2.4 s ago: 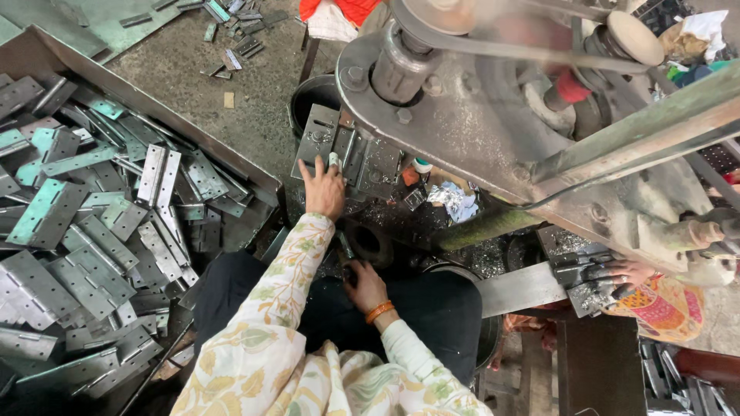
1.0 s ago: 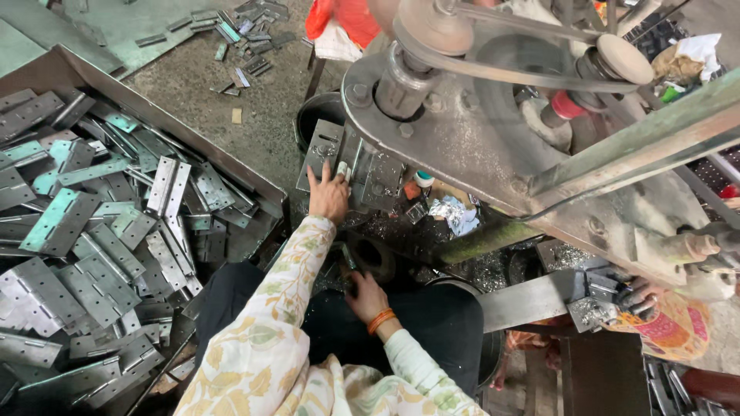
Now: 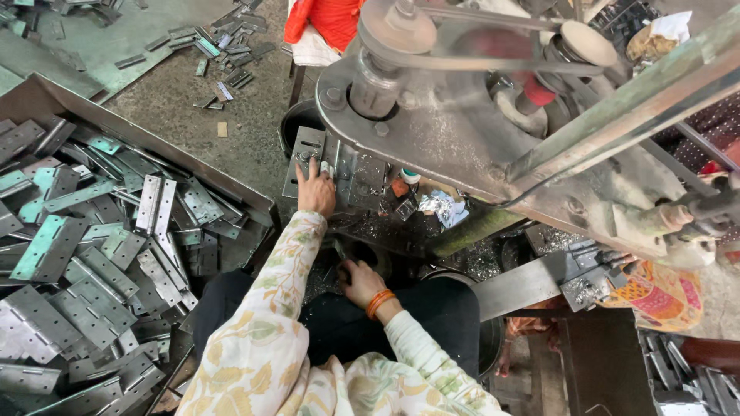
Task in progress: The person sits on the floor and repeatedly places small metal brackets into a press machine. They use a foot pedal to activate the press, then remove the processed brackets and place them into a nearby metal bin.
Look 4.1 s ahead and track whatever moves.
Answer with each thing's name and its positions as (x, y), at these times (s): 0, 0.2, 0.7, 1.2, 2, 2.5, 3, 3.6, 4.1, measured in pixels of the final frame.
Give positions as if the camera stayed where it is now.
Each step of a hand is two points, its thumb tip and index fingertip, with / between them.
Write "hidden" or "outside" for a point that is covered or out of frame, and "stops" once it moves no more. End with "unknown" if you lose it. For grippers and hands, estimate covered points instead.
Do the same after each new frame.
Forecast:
steel butt hinge: (339, 165) (338, 182) (342, 196) (354, 199) (342, 185) (342, 185) (340, 178) (341, 176) (341, 168)
black-grip press lever handle: (342, 261) (345, 257) (353, 257) (359, 276) (349, 252) (352, 269) (347, 261) (346, 268) (345, 257)
left hand: (332, 186)/(328, 181) (329, 222)/(326, 210) (334, 224)/(334, 211) (321, 199)/(311, 176) (331, 211)/(329, 201) (332, 210)/(329, 197) (336, 207)/(332, 193) (334, 201)/(331, 187) (331, 192)/(329, 185)
right hand: (343, 285)/(344, 265) (344, 281)/(345, 262) (348, 270)/(356, 241) (377, 215)/(383, 202) (347, 277)/(351, 249) (349, 296)/(353, 270) (347, 285)/(349, 261) (345, 293)/(345, 272) (346, 281)/(349, 260)

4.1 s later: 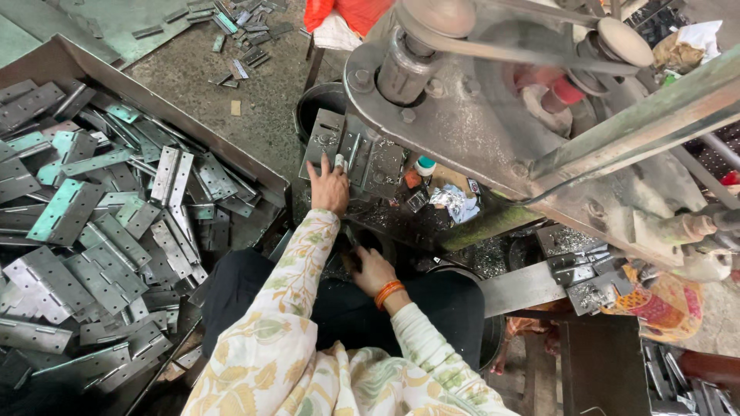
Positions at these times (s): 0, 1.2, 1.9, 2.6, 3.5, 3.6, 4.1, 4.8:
steel butt hinge: (355, 158) (357, 152) (356, 144) (136, 253) (133, 244) stops
steel butt hinge: hidden hidden hidden hidden (121, 286) (121, 289) (127, 267) (363, 174)
black-grip press lever handle: (353, 248) (350, 259) (349, 261) (366, 261) (368, 259) (366, 262) (360, 250) (363, 245)
left hand: (343, 182)/(341, 175) (350, 175)/(346, 164) (350, 164)/(347, 150) (187, 245)/(175, 230) (153, 288)/(96, 289) (154, 288)/(101, 290) (136, 259)/(105, 252) (365, 215)/(362, 196)
right hand: (353, 273)/(357, 252) (347, 284)/(349, 264) (348, 288)/(349, 269) (360, 279)/(362, 261) (363, 279)/(365, 261) (361, 280)/(364, 262) (353, 273)/(356, 255) (357, 274)/(361, 251)

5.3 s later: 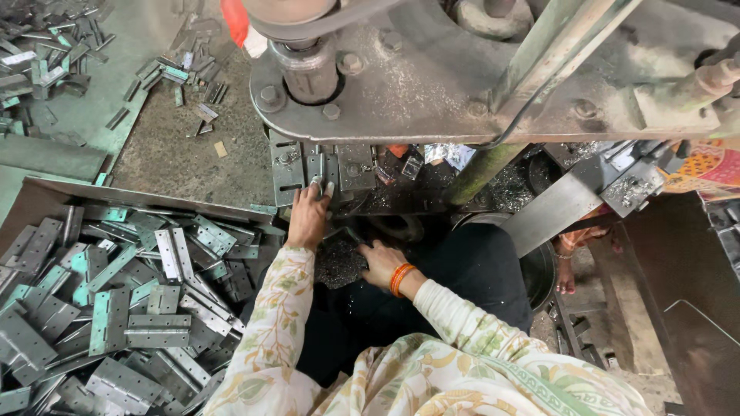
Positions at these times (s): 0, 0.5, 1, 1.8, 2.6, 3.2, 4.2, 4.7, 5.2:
steel butt hinge: (321, 173) (319, 170) (319, 166) (317, 167) (320, 167) (320, 166) (311, 160) (308, 148) (309, 147)
black-grip press lever handle: (360, 242) (362, 251) (358, 242) (355, 244) (359, 242) (364, 255) (350, 249) (352, 254) (362, 266)
left hand: (327, 212)/(329, 190) (326, 208)/(329, 181) (323, 211)/(335, 182) (333, 204)/(318, 184) (334, 204)/(320, 181) (324, 197)/(316, 179) (314, 182)/(308, 171) stops
right hand: (362, 275)/(360, 250) (371, 279)/(364, 256) (368, 271)/(362, 247) (369, 270)/(364, 247) (376, 269)/(367, 246) (378, 280)/(370, 258) (361, 268)/(357, 247) (366, 277)/(361, 253) (371, 284)/(364, 265)

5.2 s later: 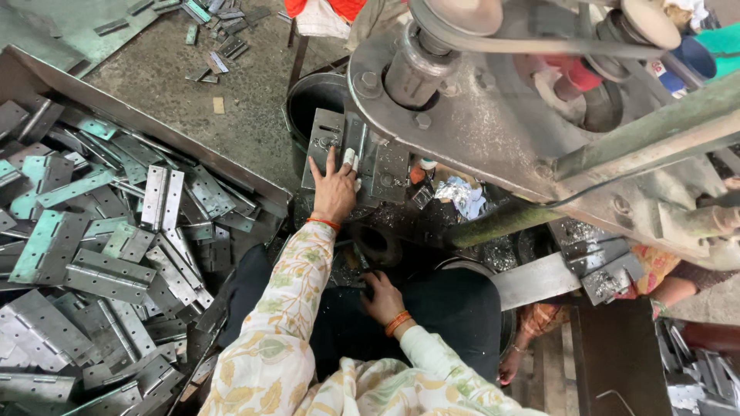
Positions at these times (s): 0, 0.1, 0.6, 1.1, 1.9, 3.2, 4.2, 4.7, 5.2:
steel butt hinge: (361, 146) (361, 142) (356, 149) (357, 144) (354, 186) (359, 185) (356, 163) stops
black-grip press lever handle: (363, 273) (364, 267) (361, 252) (360, 267) (364, 257) (384, 274) (366, 253) (363, 264) (364, 260)
left hand: (355, 181)/(353, 165) (355, 182)/(352, 167) (349, 170)/(347, 154) (351, 163)/(348, 150) (345, 219)/(346, 201) (348, 202)/(347, 183) (349, 192)/(345, 176) stops
right hand: (362, 293)/(363, 273) (362, 293)/(362, 274) (364, 277)/(364, 254) (361, 291)/(361, 271) (363, 278)/(366, 257) (362, 225)/(358, 207) (366, 279)/(367, 254) (362, 291)/(364, 269) (364, 286)/(365, 263)

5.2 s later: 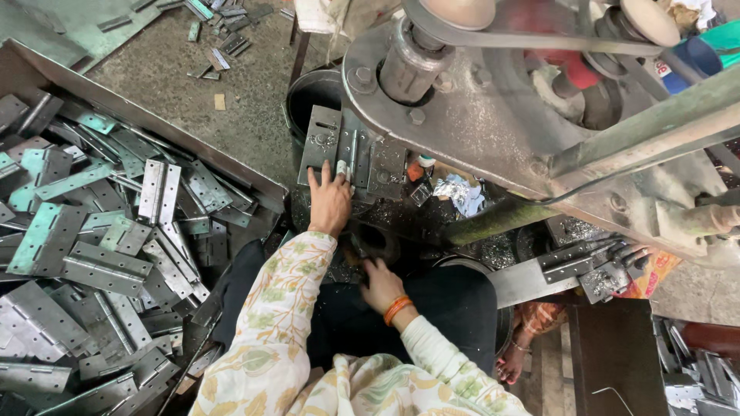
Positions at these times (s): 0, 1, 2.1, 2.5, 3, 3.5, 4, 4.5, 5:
steel butt hinge: (354, 159) (355, 148) (352, 136) (354, 137) (211, 215) hidden hidden hidden hidden
steel butt hinge: (124, 321) (124, 321) (124, 321) (124, 321) (124, 321) (121, 313) (121, 326) (348, 180) (355, 178)
left hand: (347, 191)/(345, 181) (348, 182)/(345, 174) (347, 170)/(345, 150) (350, 170)/(343, 152) (248, 235)/(237, 216) (153, 317)/(141, 304) (133, 331)/(104, 322) (339, 216)/(334, 193) (347, 220)/(357, 198)

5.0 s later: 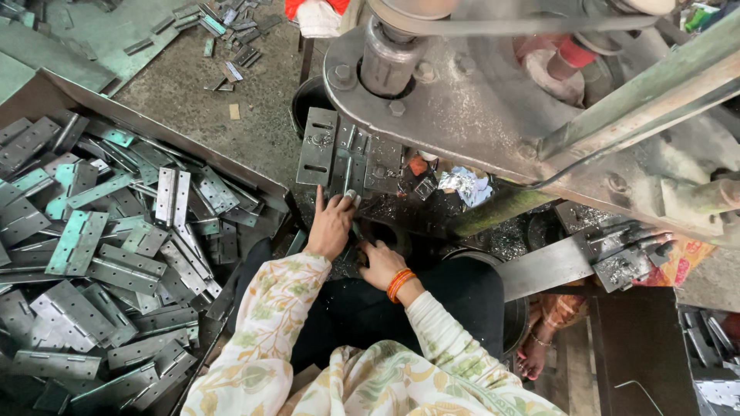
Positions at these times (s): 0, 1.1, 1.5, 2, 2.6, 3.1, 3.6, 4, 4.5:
steel butt hinge: (348, 176) (351, 154) (352, 149) (352, 145) (350, 150) (352, 151) (349, 178) (351, 182) (374, 195)
black-grip press lever handle: (361, 243) (363, 244) (364, 259) (363, 251) (361, 247) (365, 268) (361, 250) (363, 244) (381, 264)
left hand: (346, 219)/(355, 196) (346, 187)/(343, 174) (348, 180)/(345, 166) (352, 166)/(349, 151) (346, 170)/(344, 151) (348, 165)/(347, 151) (345, 209)/(341, 204) (343, 205)/(344, 193) (348, 188)/(342, 175)
right hand: (362, 269)/(361, 246) (364, 269)/(367, 247) (362, 285)/(364, 264) (363, 286)/(363, 258) (366, 275)/(366, 251) (365, 290)/(364, 270) (362, 275)/(363, 254) (361, 274)/(364, 245) (396, 205)/(404, 192)

